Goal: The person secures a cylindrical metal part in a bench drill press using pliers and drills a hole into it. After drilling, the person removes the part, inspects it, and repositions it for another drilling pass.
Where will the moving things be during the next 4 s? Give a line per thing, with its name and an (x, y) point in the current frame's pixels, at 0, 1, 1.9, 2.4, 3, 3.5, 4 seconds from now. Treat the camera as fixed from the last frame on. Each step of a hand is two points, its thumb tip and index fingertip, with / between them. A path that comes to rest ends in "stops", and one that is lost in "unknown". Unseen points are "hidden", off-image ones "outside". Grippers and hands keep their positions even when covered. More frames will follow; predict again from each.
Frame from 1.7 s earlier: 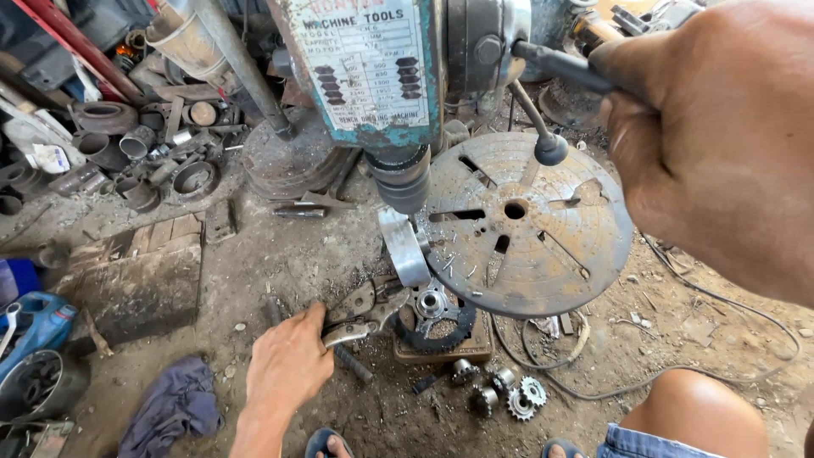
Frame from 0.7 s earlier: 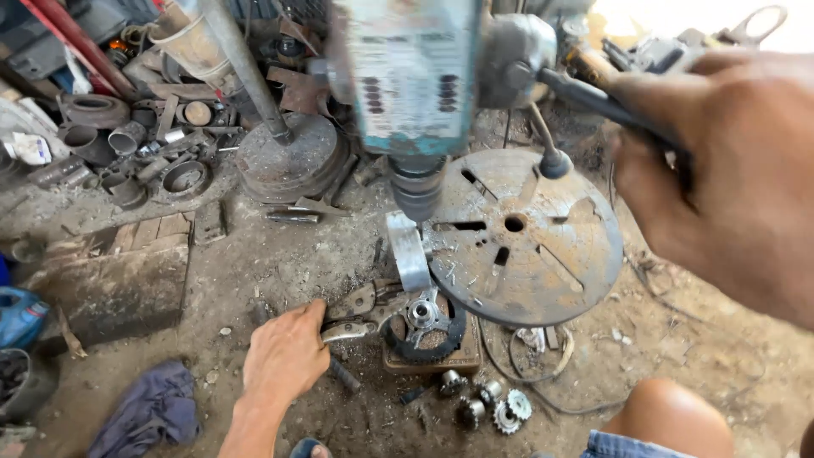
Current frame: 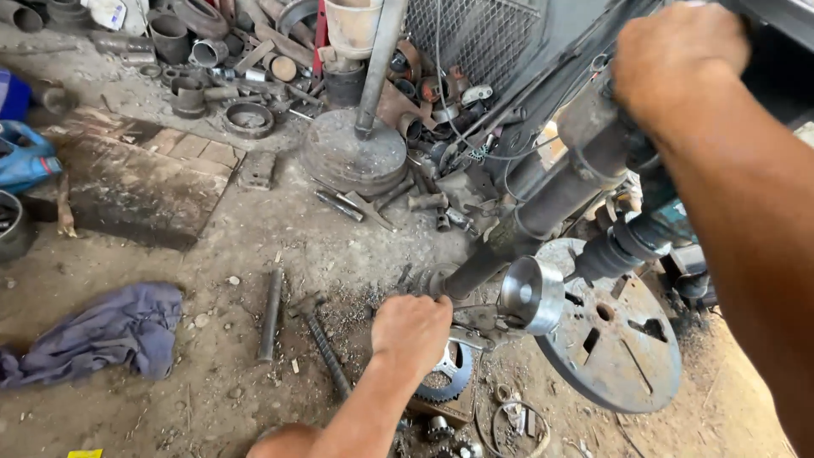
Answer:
locking pliers: (468, 324) (475, 325) (471, 332) stops
drill chuck: (608, 256) (608, 256) (615, 261) (618, 265) (620, 262) (625, 265) (613, 266)
left hand: (427, 336)/(432, 321) (430, 331)/(443, 303) (435, 339)/(442, 314) (434, 345)/(441, 328) (438, 343)/(440, 336) stops
right hand: (649, 74)/(649, 73) (613, 154)/(605, 161) (582, 260)/(592, 252) (595, 259)/(608, 240) (602, 273)/(614, 242) (625, 296)/(614, 259) (711, 297)/(721, 296)

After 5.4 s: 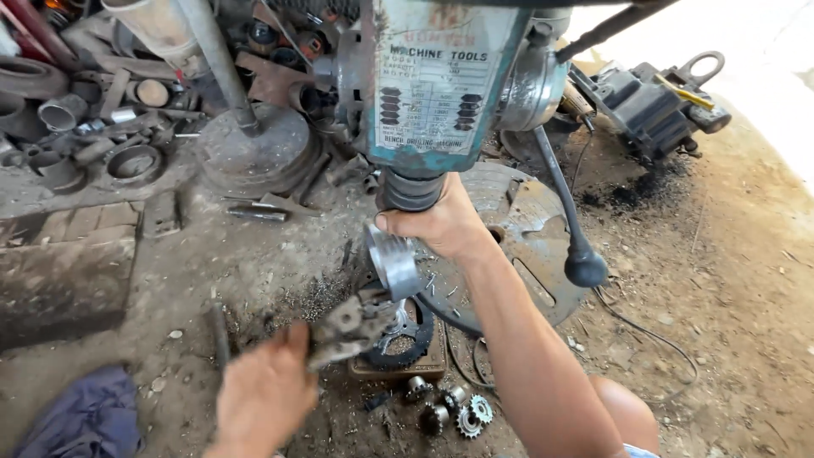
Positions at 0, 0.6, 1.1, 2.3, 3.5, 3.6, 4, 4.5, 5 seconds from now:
cylindrical metal part: (393, 262) (354, 296) (294, 313) (272, 363) (325, 337) (333, 356) (342, 412) (362, 403) (358, 405)
locking pliers: (341, 331) (287, 332) (202, 384) outside (306, 426) (329, 427) (360, 450) (382, 451) (382, 455)
left hand: (299, 359)/(296, 343) (242, 355)/(258, 322) (143, 411)/(148, 391) outside outside outside outside outside outside
right hand: (374, 224)/(388, 205) (390, 229)/(383, 200) (402, 222)/(397, 180) (398, 315)/(393, 298) (355, 432)/(359, 423) (352, 448)/(354, 452) outside outside outside

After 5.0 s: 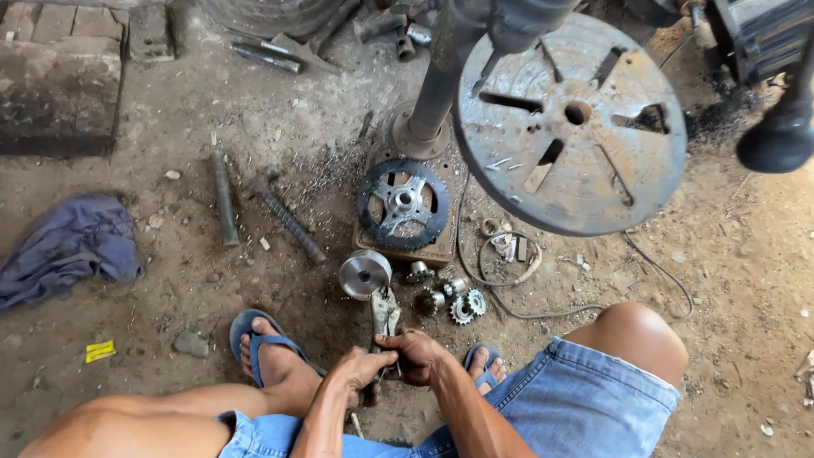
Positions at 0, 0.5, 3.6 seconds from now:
cylindrical metal part: (365, 275) (361, 270) (599, 136)
left hand: (397, 352)/(390, 366) (381, 359)/(376, 366) (629, 170)/(582, 123)

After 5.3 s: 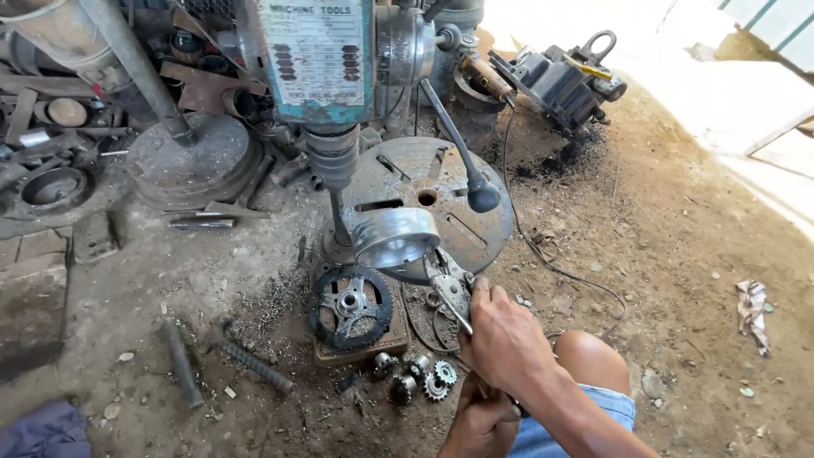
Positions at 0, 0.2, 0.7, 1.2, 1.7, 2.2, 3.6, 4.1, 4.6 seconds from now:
cylindrical metal part: (396, 237) (398, 234) (397, 236) (411, 236) (379, 277) (332, 274) (323, 233) (329, 229) (331, 228)
locking pliers: (455, 293) (456, 290) (451, 295) (458, 293) (399, 355) (301, 355) (268, 304) (279, 300) (279, 297)
left hand: (508, 391)/(495, 341) (531, 351)/(517, 321) (534, 373)/(512, 348) (531, 387)/(535, 362) (417, 421)/(411, 402) (273, 397)/(271, 383) (244, 340)/(232, 305) (248, 337)/(244, 302) (241, 335)/(243, 298)
right hand: (464, 333)/(480, 276) (461, 329)/(481, 283) (450, 343)/(476, 315) (470, 340)/(485, 317) (388, 357)/(394, 345) (327, 392)/(320, 379) (504, 210)/(493, 229) (503, 209)/(494, 230) (499, 214)/(493, 223)

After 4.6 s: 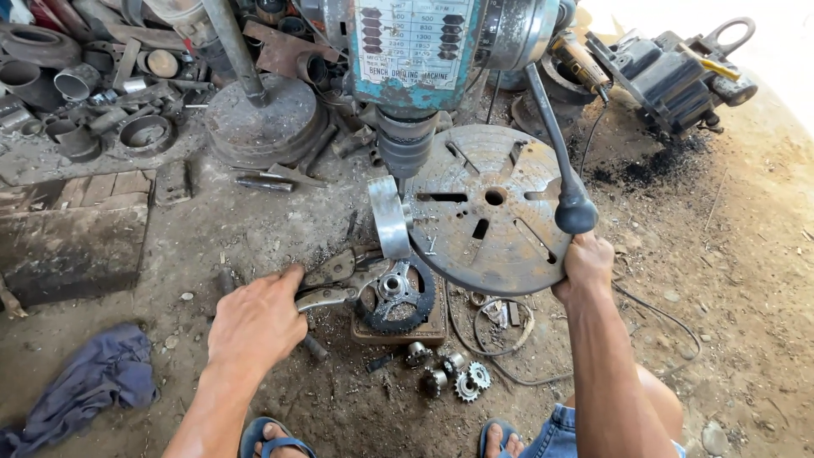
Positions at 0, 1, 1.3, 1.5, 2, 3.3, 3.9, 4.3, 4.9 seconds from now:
right hand: (576, 228)/(567, 237) (579, 161)/(552, 193) (567, 167)/(553, 194) (624, 142)/(582, 171) (572, 153)/(541, 168) (431, 314)/(447, 304) (362, 408)/(397, 402) (412, 350)/(430, 357) (406, 369)/(427, 374)

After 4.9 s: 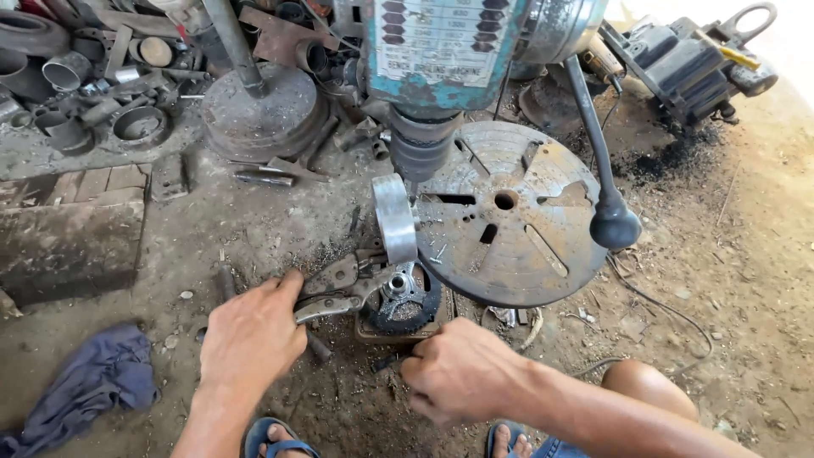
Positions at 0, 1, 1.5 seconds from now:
right hand: (413, 387)/(436, 393) (441, 348)/(457, 363) (527, 268)/(550, 296)

